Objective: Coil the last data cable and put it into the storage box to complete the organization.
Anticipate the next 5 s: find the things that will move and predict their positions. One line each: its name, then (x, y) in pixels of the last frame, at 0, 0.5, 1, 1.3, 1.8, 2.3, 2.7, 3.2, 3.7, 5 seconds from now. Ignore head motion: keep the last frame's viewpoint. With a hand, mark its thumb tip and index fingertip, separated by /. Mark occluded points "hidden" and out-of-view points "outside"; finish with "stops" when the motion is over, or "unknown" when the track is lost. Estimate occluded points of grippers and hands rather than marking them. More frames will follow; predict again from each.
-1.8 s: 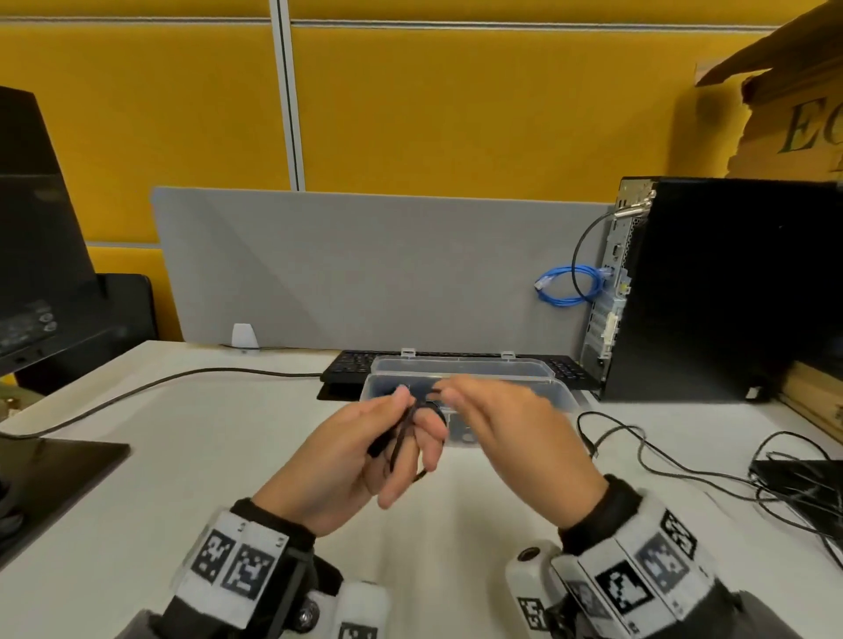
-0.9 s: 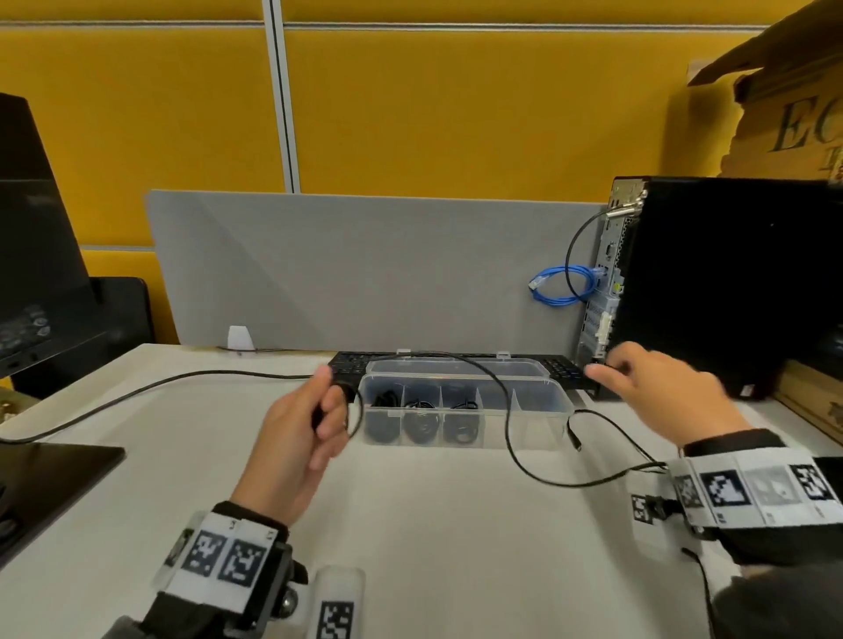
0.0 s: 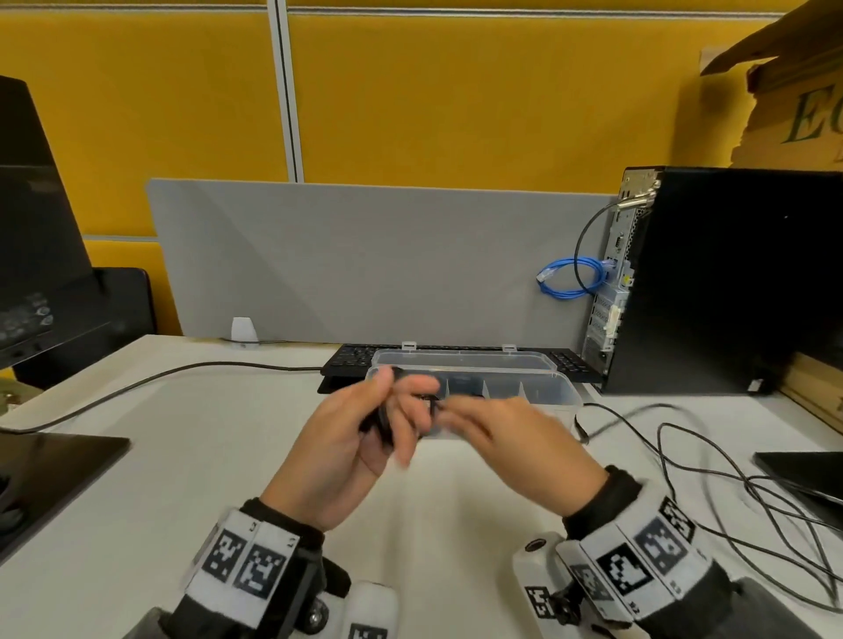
short black data cable: (393, 411) (343, 361) (296, 374) (413, 416) (383, 427) (375, 426) (406, 463) (403, 430) (418, 431) (399, 407)
left hand: (388, 363)/(442, 389) (312, 334)/(327, 375) (265, 344)/(290, 365) (385, 372)/(406, 420) (387, 363)/(432, 397) (377, 361)/(420, 393) (458, 491)/(423, 503) (396, 379)/(395, 426) (403, 378)/(424, 418) (400, 381)/(403, 405)
right hand: (433, 415)/(426, 420) (536, 355)/(550, 389) (595, 400)/(633, 403) (431, 445)/(415, 380) (402, 422)/(404, 441) (402, 468)/(402, 499) (455, 430)/(451, 451) (431, 394)/(422, 431) (433, 394)/(412, 388) (440, 399)/(423, 408)

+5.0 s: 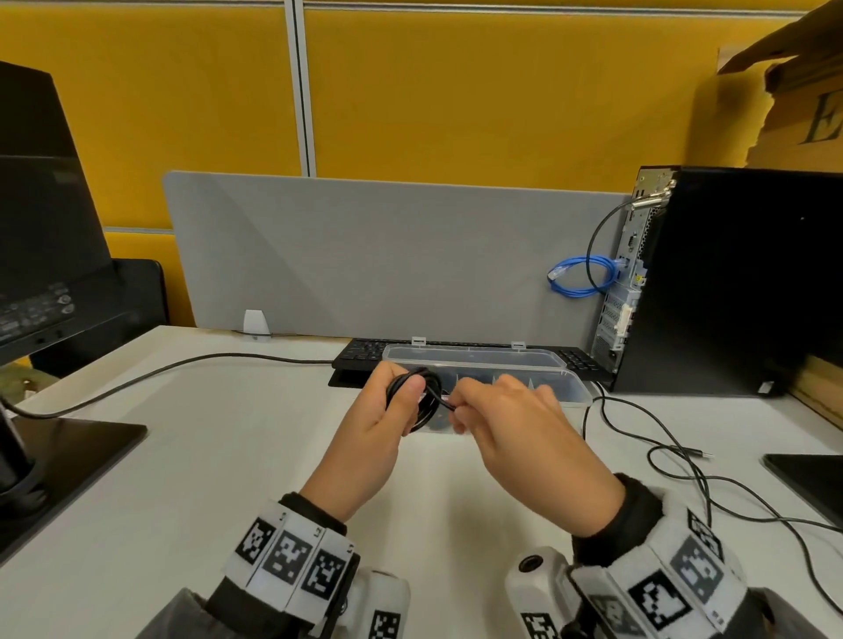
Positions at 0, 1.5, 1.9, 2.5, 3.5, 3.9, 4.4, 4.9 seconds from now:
short black data cable: (416, 399) (433, 418) (428, 409) (477, 374) (516, 394) (520, 413) stops
long black USB cable: (688, 469) (688, 469) (688, 469) (688, 469) (688, 469) (688, 469) (696, 427) (622, 293)
left hand: (416, 374)/(419, 397) (421, 374)/(443, 387) (469, 442)/(455, 401) (491, 397)/(487, 362) (503, 391)/(507, 394) (505, 391)/(507, 395) (577, 355)/(523, 292) (439, 349)/(434, 378)
right hand: (456, 393)/(438, 401) (424, 393)/(442, 377) (442, 389)/(427, 390) (477, 370)/(461, 350) (524, 375)/(520, 368) (552, 323)/(551, 332) (658, 324)/(660, 356) outside/(819, 257)

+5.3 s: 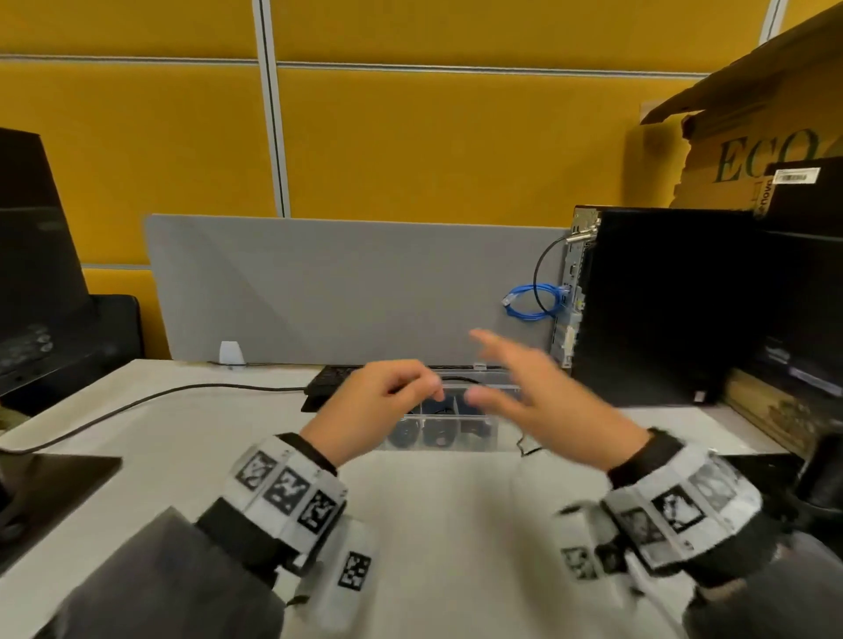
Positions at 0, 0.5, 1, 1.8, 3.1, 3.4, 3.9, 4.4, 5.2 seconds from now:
long black USB cable: (468, 382) (476, 363) (440, 374) (426, 394) (383, 389) (400, 425) (367, 453) (360, 351) (365, 411)
left hand: (442, 379)/(442, 406) (398, 397)/(402, 430) (420, 401)/(449, 395) (406, 419)/(415, 479) (355, 386)/(357, 421) (392, 399)/(391, 443) (369, 401)/(391, 423) (233, 359)/(255, 378) (348, 378)/(357, 428)
right hand: (466, 386)/(463, 342) (535, 381)/(550, 337) (463, 376)/(453, 376) (461, 354)/(452, 360) (443, 436)/(445, 354) (426, 378)/(423, 387) (393, 450)/(402, 472) (550, 349)/(578, 384) (402, 408)/(392, 417)

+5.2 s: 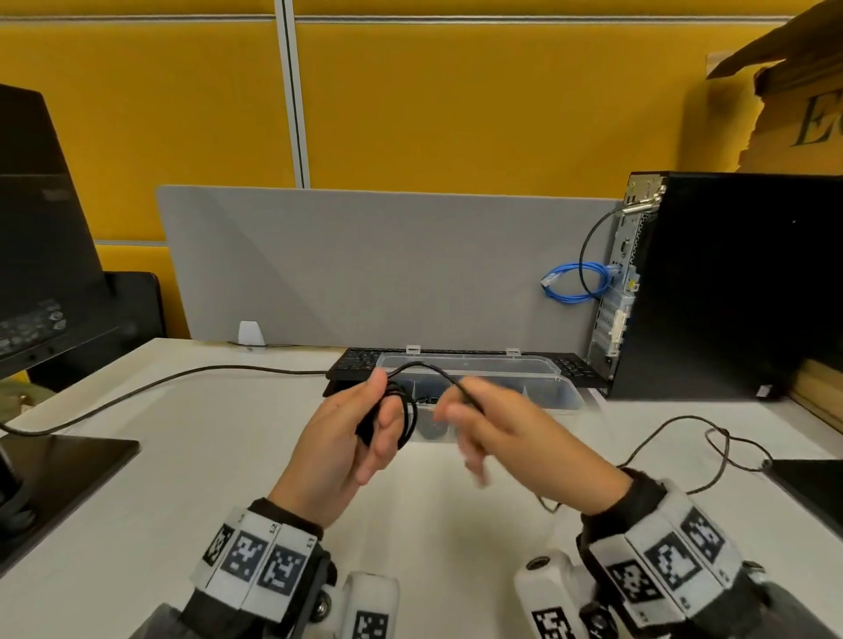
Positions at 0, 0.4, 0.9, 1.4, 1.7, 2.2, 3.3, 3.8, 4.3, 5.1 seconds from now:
long black USB cable: (399, 406) (360, 409) (392, 409) (427, 449) (384, 411) (288, 372) (397, 411) (382, 392) (295, 377) (445, 440)
left hand: (380, 366)/(390, 426) (350, 361)/(377, 354) (383, 366)/(433, 374) (444, 430)/(476, 480) (447, 429)/(432, 396) (318, 364)/(311, 372) (423, 413)/(410, 444) (435, 439)/(444, 385) (328, 371)/(327, 370) (476, 452)/(495, 486)
right hand: (441, 402)/(428, 412) (412, 467)/(411, 491) (406, 483)/(401, 495) (446, 409)/(434, 411) (429, 456)/(441, 483) (601, 382)/(620, 408) (497, 339)/(488, 370) (415, 457)/(414, 478) (610, 374)/(621, 405) (479, 364)/(477, 402)

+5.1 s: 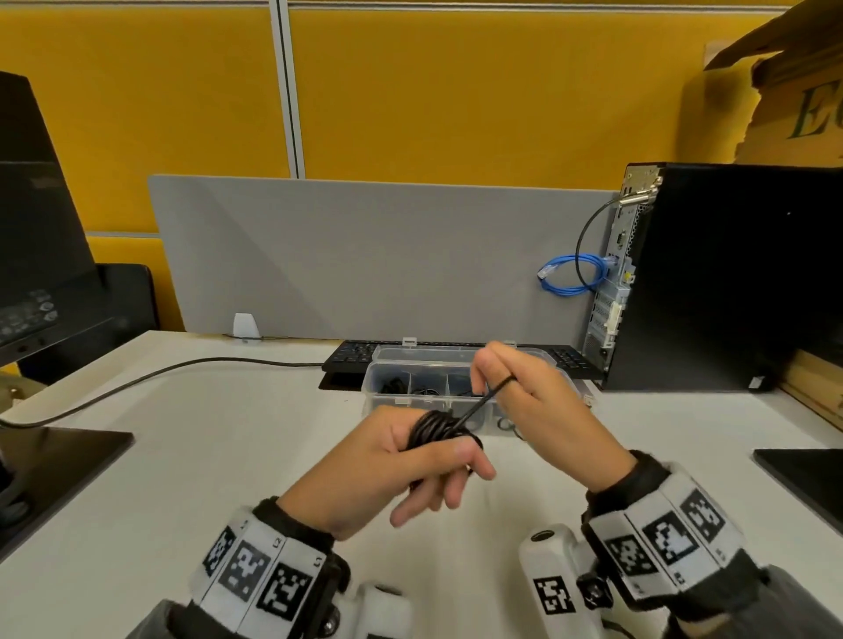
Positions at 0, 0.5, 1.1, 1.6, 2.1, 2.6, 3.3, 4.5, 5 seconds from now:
long black USB cable: (441, 430) (391, 406) (384, 401) (421, 433) (407, 406) (420, 414) (390, 392) (424, 416) (425, 421)
left hand: (472, 441)/(491, 474) (455, 403)/(444, 419) (446, 416)/(445, 410) (442, 412)/(428, 453) (399, 354)/(398, 413) (416, 371)/(427, 411) (385, 362)/(389, 398) (424, 382)/(447, 393) (420, 385)/(439, 403)
right hand: (476, 354)/(473, 392) (440, 390)/(442, 414) (419, 426)/(414, 445) (435, 383)/(440, 426) (471, 380)/(462, 411) (438, 386)/(428, 381) (454, 372)/(470, 374) (423, 395)/(434, 373) (429, 388)/(425, 415)

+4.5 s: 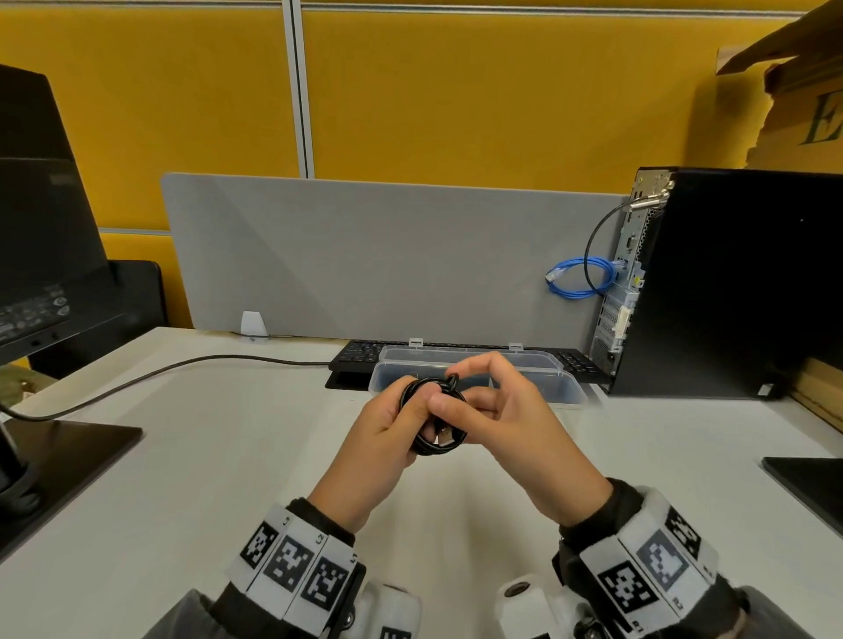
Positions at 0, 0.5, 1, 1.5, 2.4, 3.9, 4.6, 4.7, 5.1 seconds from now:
long black USB cable: (433, 416) (434, 421) (434, 421) (414, 403) (420, 430) (434, 430) (422, 424) (424, 421) (431, 421)
left hand: (434, 382)/(456, 393) (430, 385)/(448, 403) (430, 384)/(459, 389) (427, 374)/(420, 396) (433, 404)/(453, 396) (434, 384)/(433, 392) (465, 461)/(451, 400) (460, 451)/(452, 408) (473, 457)/(452, 407)
right hand: (433, 396)/(443, 373) (439, 388)/(433, 415) (445, 384)/(451, 440) (406, 437)/(427, 425) (422, 413)/(448, 446) (452, 384)/(431, 383) (428, 415)/(420, 400) (427, 412)/(420, 403) (434, 405)/(452, 418)

